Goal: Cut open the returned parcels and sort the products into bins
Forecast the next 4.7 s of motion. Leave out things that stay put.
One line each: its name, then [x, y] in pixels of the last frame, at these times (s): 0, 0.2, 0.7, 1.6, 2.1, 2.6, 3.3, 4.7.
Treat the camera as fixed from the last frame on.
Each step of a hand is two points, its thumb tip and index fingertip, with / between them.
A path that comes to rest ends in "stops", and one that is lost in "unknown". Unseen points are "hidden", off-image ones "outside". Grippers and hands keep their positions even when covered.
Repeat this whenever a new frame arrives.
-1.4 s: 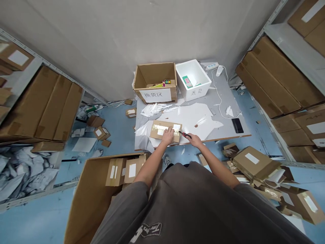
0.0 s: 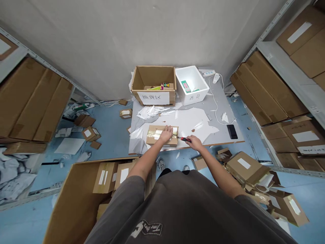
small taped cardboard parcel: [162, 136] [163, 137] [163, 139] [163, 138] [164, 136] [167, 135] [157, 136] [156, 136]
red and black utility knife: [186, 140] [185, 139] [185, 139] [184, 141] [182, 132] [179, 130] [170, 124] [175, 137]
left hand: [170, 135]/[173, 128] [171, 137]/[173, 130] [171, 139]/[173, 132] [170, 138]/[172, 132] [159, 138]/[156, 132] [165, 141]/[159, 137] [163, 150]/[159, 143] [164, 147]/[164, 136]
right hand: [186, 142]/[186, 139] [186, 141]/[185, 138] [185, 141]/[184, 139] [177, 143]/[180, 143] [177, 133]/[180, 133] [173, 132]/[178, 133] [168, 131]/[170, 127] [176, 138]/[174, 137]

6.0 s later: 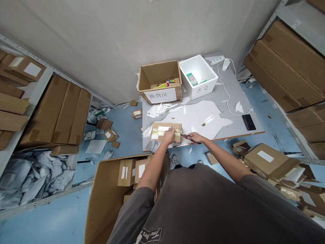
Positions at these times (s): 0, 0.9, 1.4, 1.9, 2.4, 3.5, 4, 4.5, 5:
small taped cardboard parcel: [167, 132] [166, 132] [167, 132] [167, 134] [167, 134] [166, 134] [168, 135] [174, 130] [174, 130]
red and black utility knife: [187, 137] [192, 138] [188, 136] [187, 133] [192, 134] [194, 132] [185, 138] [188, 116] [188, 130]
left hand: [174, 143]/[176, 132] [173, 133]/[176, 124] [174, 131]/[175, 126] [175, 132]/[175, 127] [174, 132]/[176, 127] [175, 132]/[175, 127] [164, 135]/[163, 126] [177, 138]/[169, 130] [183, 138]/[172, 132]
right hand: [184, 138]/[186, 139] [192, 139]/[191, 139] [188, 137]/[188, 135] [187, 136]/[187, 134] [192, 135]/[192, 134] [192, 132]/[193, 132] [177, 139]/[182, 141] [182, 120]/[187, 120] [184, 130]/[184, 131]

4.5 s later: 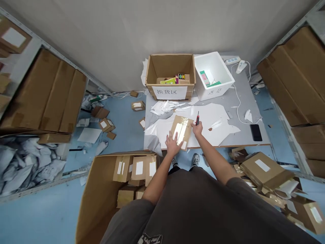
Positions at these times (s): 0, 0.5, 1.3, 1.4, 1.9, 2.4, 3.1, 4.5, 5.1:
red and black utility knife: [198, 120] [195, 134] [187, 134] [189, 134] [196, 133] [187, 137] [179, 125] [172, 122] [191, 133]
left hand: [183, 141]/[176, 132] [190, 143]/[178, 134] unknown
right hand: [191, 123]/[195, 123] [192, 133]/[191, 135] [184, 134]/[184, 135] unknown

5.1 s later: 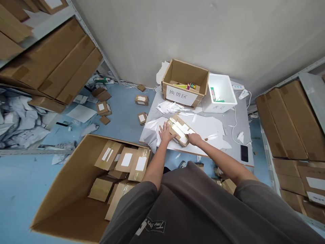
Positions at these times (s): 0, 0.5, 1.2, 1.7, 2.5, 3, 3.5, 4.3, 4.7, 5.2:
red and black utility knife: [190, 136] [196, 142] [201, 146] [203, 138] [195, 131] [198, 137] [199, 140] [204, 142] [200, 139] [201, 139]
left hand: [177, 134]/[167, 123] [177, 134]/[167, 122] [178, 134]/[168, 123] [182, 144]/[186, 135] [185, 144]/[188, 134] [185, 145]/[187, 135] [185, 145]/[187, 133] [187, 135]/[190, 127] [187, 136]/[189, 129] [187, 136]/[188, 130]
right hand: [191, 139]/[189, 138] [196, 145]/[193, 143] [201, 148]/[198, 145] [202, 134]/[201, 137] [193, 134]/[194, 132] [198, 136]/[197, 138] [197, 140]/[198, 143] [205, 141]/[202, 143] [200, 140]/[199, 139] [201, 139]/[200, 137]

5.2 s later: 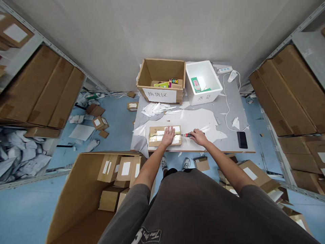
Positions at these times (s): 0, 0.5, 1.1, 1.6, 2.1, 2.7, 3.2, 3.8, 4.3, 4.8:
small taped cardboard parcel: [165, 136] [165, 136] [166, 135] [162, 134] [162, 134] [156, 133] stops
red and black utility knife: [189, 136] [188, 133] [182, 146] [176, 123] [176, 139] [179, 128] [177, 134] [180, 142] [180, 148] [184, 141]
left hand: [174, 135]/[175, 129] [174, 135]/[175, 128] [164, 133]/[163, 124] [159, 143]/[153, 137] [156, 141]/[164, 141] [165, 145]/[164, 132] [167, 144]/[165, 132] [167, 145]/[165, 132] [166, 135]/[164, 126] [167, 134]/[169, 126]
right hand: [188, 136]/[188, 134] [189, 134]/[188, 132] [176, 143]/[180, 146] [170, 124]/[175, 125] [171, 143]/[175, 141] [174, 127]/[178, 128] [178, 136]/[179, 136] [176, 141]/[179, 143] [178, 147]/[180, 149] [180, 136]/[182, 139]

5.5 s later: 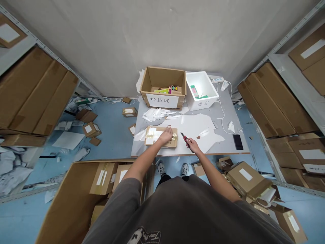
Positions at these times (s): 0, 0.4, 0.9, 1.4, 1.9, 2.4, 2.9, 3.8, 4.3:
red and black utility knife: [187, 142] [183, 138] [184, 136] [203, 141] [207, 141] stops
left hand: [170, 138]/[173, 131] [170, 137]/[172, 133] [171, 137]/[173, 134] [171, 137]/[172, 133] [171, 137]/[170, 132] [156, 134]/[154, 128] [160, 147]/[155, 144] [146, 145]/[143, 137] [158, 143]/[159, 147]
right hand: [185, 139]/[185, 141] [183, 140]/[182, 138] [183, 138]/[182, 136] [204, 137]/[203, 140] [209, 139]/[208, 139] [171, 151]/[171, 145] [165, 137]/[168, 131] [165, 143]/[169, 137] [177, 142]/[177, 138]

